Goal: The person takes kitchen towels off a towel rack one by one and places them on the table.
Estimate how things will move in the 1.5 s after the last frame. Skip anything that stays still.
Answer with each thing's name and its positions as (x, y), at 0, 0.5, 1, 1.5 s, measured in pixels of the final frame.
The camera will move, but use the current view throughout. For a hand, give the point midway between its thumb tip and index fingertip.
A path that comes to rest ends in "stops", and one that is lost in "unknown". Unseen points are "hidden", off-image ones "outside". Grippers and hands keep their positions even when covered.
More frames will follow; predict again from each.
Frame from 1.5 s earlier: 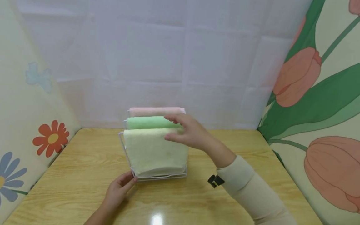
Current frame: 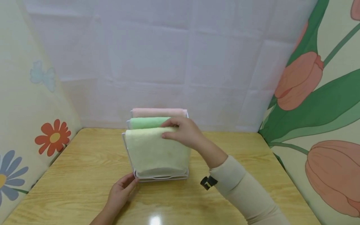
yellow kitchen towel: (159, 150) (160, 144) (162, 134) (166, 124)
right hand: (150, 131) (152, 125) (156, 114) (161, 101)

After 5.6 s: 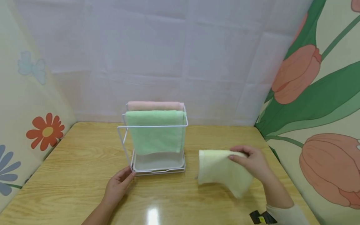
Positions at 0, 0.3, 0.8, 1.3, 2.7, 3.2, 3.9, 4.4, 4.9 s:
yellow kitchen towel: (225, 170) (224, 179) (222, 185) (222, 177) (225, 175) (225, 175) (225, 174) (228, 168) (233, 162)
right hand: (217, 152) (216, 160) (213, 164) (214, 154) (220, 158) (220, 159) (205, 169) (209, 166) (214, 163)

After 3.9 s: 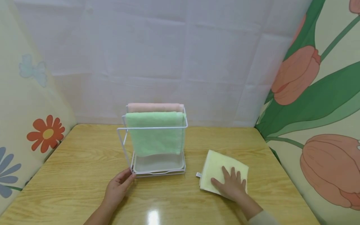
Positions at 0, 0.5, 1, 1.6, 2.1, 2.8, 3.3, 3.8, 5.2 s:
yellow kitchen towel: (225, 176) (228, 169) (234, 164) (235, 162) (242, 149) (244, 143) stops
right hand: (206, 171) (209, 168) (215, 164) (203, 174) (213, 161) (217, 153) (217, 153) (218, 151) (198, 125)

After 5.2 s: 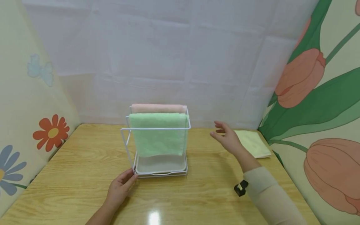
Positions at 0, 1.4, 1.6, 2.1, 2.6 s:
right hand: (201, 126) (172, 106) (167, 107) (154, 109) (145, 112)

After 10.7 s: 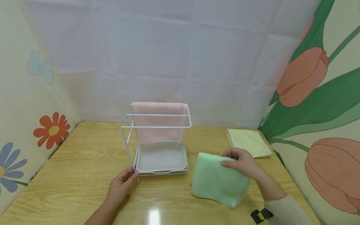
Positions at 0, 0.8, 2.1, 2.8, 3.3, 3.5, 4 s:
green kitchen towel: (220, 179) (219, 177) (218, 179) (218, 180) (216, 175) (215, 171) (215, 161)
right hand: (209, 159) (209, 152) (210, 158) (206, 172) (199, 174) (198, 172) (199, 166)

